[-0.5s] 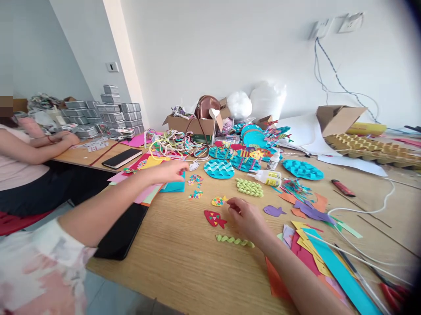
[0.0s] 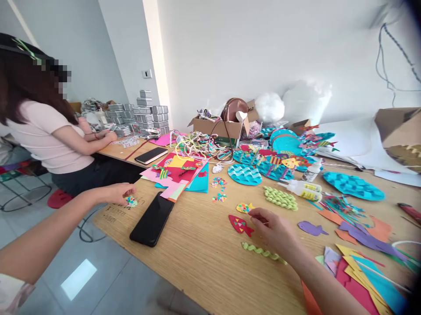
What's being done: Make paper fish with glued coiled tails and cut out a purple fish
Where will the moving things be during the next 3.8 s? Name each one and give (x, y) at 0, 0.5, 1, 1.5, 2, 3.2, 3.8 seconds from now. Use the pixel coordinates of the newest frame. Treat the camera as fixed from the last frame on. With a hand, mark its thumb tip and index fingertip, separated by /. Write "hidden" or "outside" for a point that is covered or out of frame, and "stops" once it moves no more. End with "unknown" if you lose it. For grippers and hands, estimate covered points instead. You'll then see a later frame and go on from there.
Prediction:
light green paper fish: (131, 201) (158, 187) (260, 197) (248, 191) (249, 193) (248, 192) (246, 193)
left hand: (127, 204)/(131, 198) (161, 192)/(161, 190) (262, 195)/(257, 191) (246, 193)/(243, 189) (246, 194)/(246, 188) (244, 194)/(243, 188) (242, 195)/(240, 188)
right hand: (252, 219)/(246, 218) (259, 217)/(250, 215) (266, 204)/(264, 212) (275, 201)/(272, 210) (272, 203)/(274, 208) (261, 204)/(261, 210) (262, 203)/(267, 213)

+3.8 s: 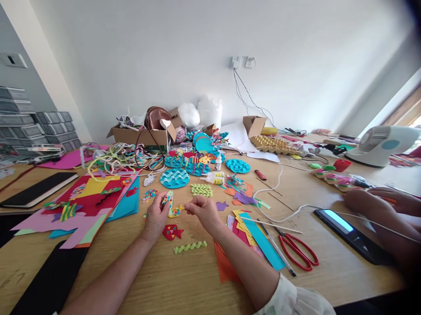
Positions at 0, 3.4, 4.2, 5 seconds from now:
light green paper fish: (168, 201) (161, 222) (154, 235) (146, 219)
green zigzag paper strip: (190, 247) (190, 247) (183, 250) (209, 211)
left hand: (169, 202)/(168, 196) (164, 224)/(164, 213) (157, 235)/(161, 226) (144, 219)/(143, 211)
right hand: (184, 204)/(188, 211) (257, 314)/outside (198, 246)/(190, 249) (218, 212)/(209, 210)

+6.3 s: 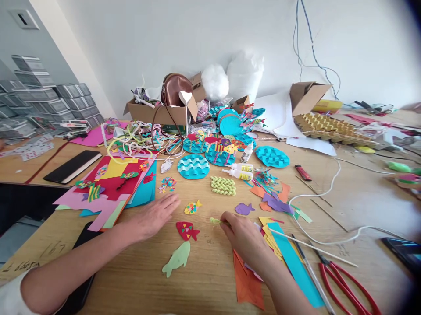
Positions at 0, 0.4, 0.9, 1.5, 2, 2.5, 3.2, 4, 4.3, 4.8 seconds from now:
red paper fish with triangle scales: (187, 231) (187, 231) (187, 231) (187, 231) (187, 231) (187, 231) (187, 231) (185, 225) (178, 225) (178, 225)
yellow paper fish with dots: (192, 208) (192, 208) (192, 208) (193, 207) (195, 206) (206, 220) (195, 208) (192, 208) stops
light green paper fish: (178, 258) (178, 258) (178, 258) (178, 258) (178, 258) (178, 258) (163, 243) (148, 248) (139, 251) (139, 251)
green zigzag paper strip: (216, 221) (215, 221) (217, 220) (220, 212) (220, 215) (223, 219) (231, 228) stops
left hand: (168, 211)/(181, 202) (168, 226)/(176, 204) (159, 230)/(170, 210) (189, 212)/(189, 206) (190, 209)/(193, 205) (201, 226)/(210, 217) (148, 291)/(175, 263) (178, 232)/(178, 241) (182, 226)/(185, 225) (179, 222)/(177, 208)
right hand: (225, 223)/(222, 226) (224, 224)/(221, 227) (226, 222)/(222, 225) (228, 218)/(224, 217) (227, 217)/(222, 213) (212, 218)/(206, 220) (204, 207)/(199, 201) (192, 223)/(190, 225) (181, 239)/(181, 239) unknown

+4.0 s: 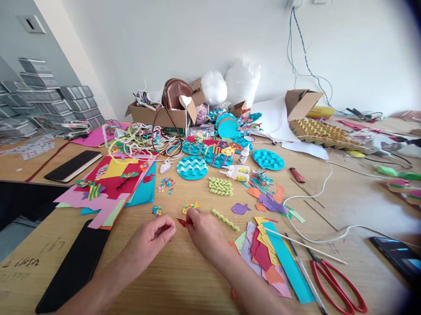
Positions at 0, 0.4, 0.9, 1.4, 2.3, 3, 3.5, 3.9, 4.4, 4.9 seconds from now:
red paper fish with triangle scales: (183, 223) (176, 222) (175, 223) (178, 224) (189, 222) (191, 211) (184, 232) (185, 237) stops
left hand: (177, 228)/(176, 237) (180, 222)/(184, 222) (178, 220)/(176, 206) (178, 216)/(184, 217) (178, 217)/(185, 220) (177, 217)/(181, 209) (179, 229)/(186, 227) (177, 234)/(188, 232) stops
right hand: (190, 222)/(187, 223) (179, 236)/(179, 236) unknown

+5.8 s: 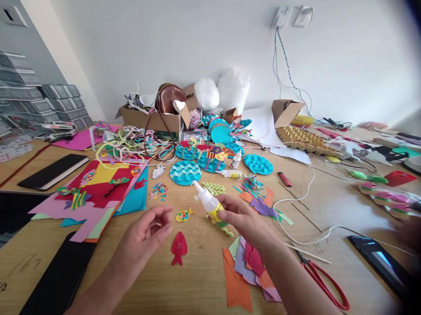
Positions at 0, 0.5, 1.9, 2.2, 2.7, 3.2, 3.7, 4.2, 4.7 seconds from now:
glue bottle with yellow label: (210, 205) (196, 219) (204, 225) (201, 227) (195, 227) (193, 226) (193, 224) (192, 223) (196, 222)
left hand: (170, 226)/(173, 213) (195, 217)/(194, 200) (181, 219)/(183, 216) (176, 214)/(180, 208) (167, 211)/(174, 208) (167, 206)/(169, 202) (171, 209)/(172, 211) (169, 207)/(172, 212) (169, 207)/(169, 200)
right hand: (216, 213)/(210, 207) (204, 221)/(194, 219) (203, 236)/(208, 219) (196, 238)/(195, 220) (187, 238)/(189, 222) (187, 236)/(188, 219) (193, 231)/(193, 218) stops

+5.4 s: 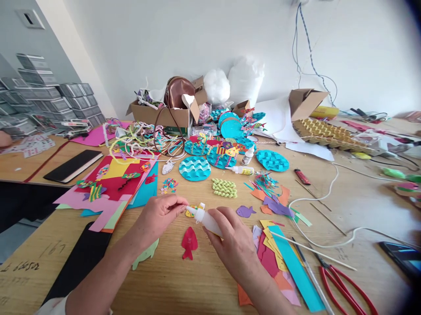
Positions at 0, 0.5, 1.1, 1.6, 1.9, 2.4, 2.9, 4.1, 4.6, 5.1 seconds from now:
glue bottle with yellow label: (209, 220) (210, 219) (210, 223) (214, 223) (213, 223) (221, 212) (227, 231) hidden (225, 235) (225, 235)
left hand: (186, 205)/(190, 208) (184, 200)/(189, 203) (185, 205)/(190, 203) (186, 210)/(188, 202) (190, 211)/(191, 210) (183, 209)/(181, 204) (180, 201)/(179, 199) (221, 231)/(215, 211) (218, 231)/(216, 213) (192, 220)/(194, 215)
right hand: (208, 224)/(206, 215) (209, 224)/(208, 212) (203, 230)/(203, 218) (205, 231)/(205, 217) (204, 232)/(206, 216) (212, 219)/(218, 207) (219, 240)/(219, 225) (218, 237)/(205, 230) (243, 218)/(238, 221) (274, 175)/(272, 179)

